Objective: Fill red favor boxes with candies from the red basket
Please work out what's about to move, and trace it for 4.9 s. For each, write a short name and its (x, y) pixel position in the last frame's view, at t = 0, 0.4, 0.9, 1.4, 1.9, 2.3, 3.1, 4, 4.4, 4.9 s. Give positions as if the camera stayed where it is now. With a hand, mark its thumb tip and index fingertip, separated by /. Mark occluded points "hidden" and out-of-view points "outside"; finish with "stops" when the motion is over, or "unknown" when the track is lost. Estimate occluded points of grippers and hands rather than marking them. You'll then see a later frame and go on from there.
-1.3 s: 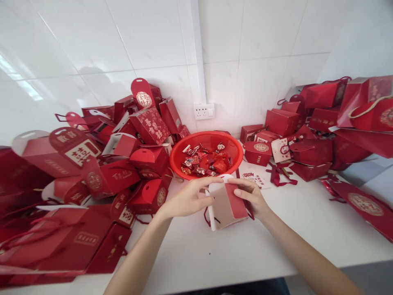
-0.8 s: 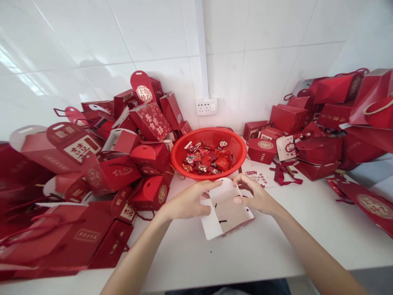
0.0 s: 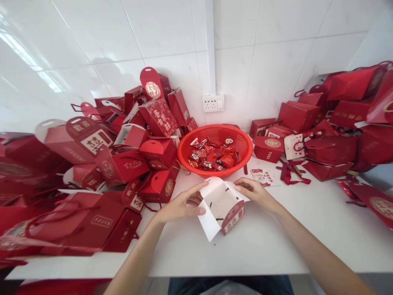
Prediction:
left hand: (205, 211)/(209, 183) (206, 208)/(208, 180) (208, 203)/(211, 181) (210, 207)/(207, 180) (204, 211)/(201, 181) (199, 194)/(202, 183) unknown
right hand: (234, 186)/(233, 188) (244, 176)/(244, 175) (240, 216)/(233, 188) (241, 216)/(232, 189) (241, 214)/(234, 185) (246, 201)/(238, 177) (222, 158)/(218, 150) (217, 157)/(216, 149) (220, 152)/(222, 154) (223, 146)/(226, 148)

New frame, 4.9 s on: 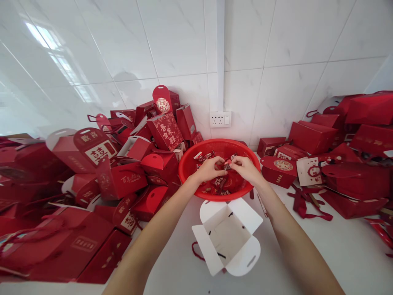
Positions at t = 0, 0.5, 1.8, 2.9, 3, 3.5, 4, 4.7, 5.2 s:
bunch of red and white wrapped candies: (228, 165) (237, 162) (239, 159) stops
left hand: (225, 174)/(225, 167) (216, 197)/(221, 183) (216, 177)/(220, 174) (216, 149)/(217, 149) (213, 148)/(215, 150) (212, 168)/(211, 167) (213, 166)/(209, 166) (200, 190)/(202, 182) (220, 175)/(218, 175)
right hand: (229, 165)/(231, 168) (235, 154)/(239, 159) (237, 153)/(235, 152) stops

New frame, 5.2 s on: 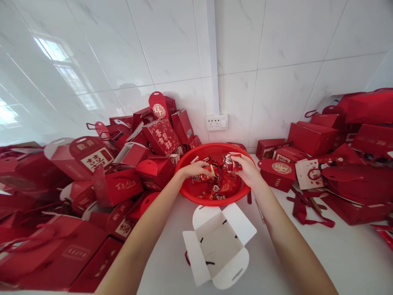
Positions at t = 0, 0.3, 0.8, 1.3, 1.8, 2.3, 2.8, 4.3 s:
bunch of red and white wrapped candies: (232, 162) (235, 160) (234, 160) (234, 161) (234, 162) (232, 160) (222, 171) (220, 227)
handful of red and gold wrapped candies: hidden (219, 187) (209, 166) (213, 178) (212, 185) (205, 172) (207, 212) (195, 263)
left hand: (216, 179)/(215, 179) (224, 191)/(227, 190) (214, 156)/(217, 160) (219, 186)/(218, 183) (214, 195)/(213, 189) (212, 172)/(212, 171) (212, 224)/(216, 224) (190, 221)/(196, 217)
right hand: (230, 157)/(230, 153) (233, 155)/(235, 153) (232, 155)/(234, 154) (231, 156)/(232, 155) (230, 156)/(232, 154) (229, 153)/(231, 152) (219, 168)/(220, 162) (210, 225)/(208, 228)

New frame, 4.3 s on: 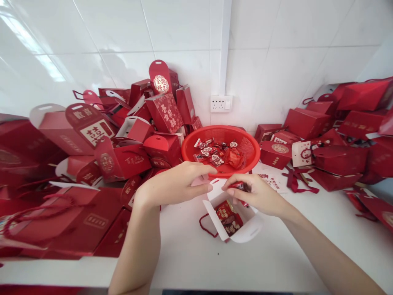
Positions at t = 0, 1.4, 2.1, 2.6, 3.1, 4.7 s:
red favor box with cord handles and double-happiness label: (232, 217) (232, 217) (232, 212) (238, 214) (237, 215) (241, 218)
bunch of red and white wrapped candies: (237, 191) (235, 215) hidden hidden hidden (243, 217)
left hand: (215, 184)/(216, 183) (214, 187)/(217, 183) (217, 192)/(220, 190) (225, 201)/(230, 194) (224, 202)/(226, 199) (234, 217)/(236, 186)
right hand: (228, 190)/(225, 193) (241, 209)/(241, 220) (236, 231)/(234, 238) (238, 219)/(234, 226) (232, 216)/(230, 221) (260, 225)/(251, 191)

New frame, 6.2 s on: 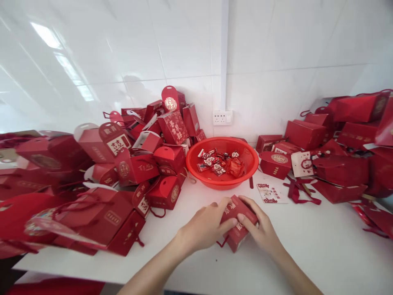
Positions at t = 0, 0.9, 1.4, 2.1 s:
red favor box with cord handles and double-happiness label: (238, 222) (223, 219) (222, 222) (216, 219)
left hand: (235, 221)/(232, 206) (218, 214)/(225, 198) (224, 210)/(228, 184) (223, 190)/(220, 178)
right hand: (239, 212)/(237, 198) (264, 204)/(259, 206) (223, 219)/(216, 199) (227, 221)/(223, 192)

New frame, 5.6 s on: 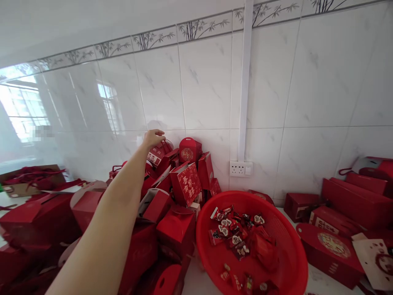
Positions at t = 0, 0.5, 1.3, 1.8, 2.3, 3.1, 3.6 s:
small red favor box with round gold emblem: (329, 252) (329, 252) (329, 252) (315, 237) (323, 243) outside outside

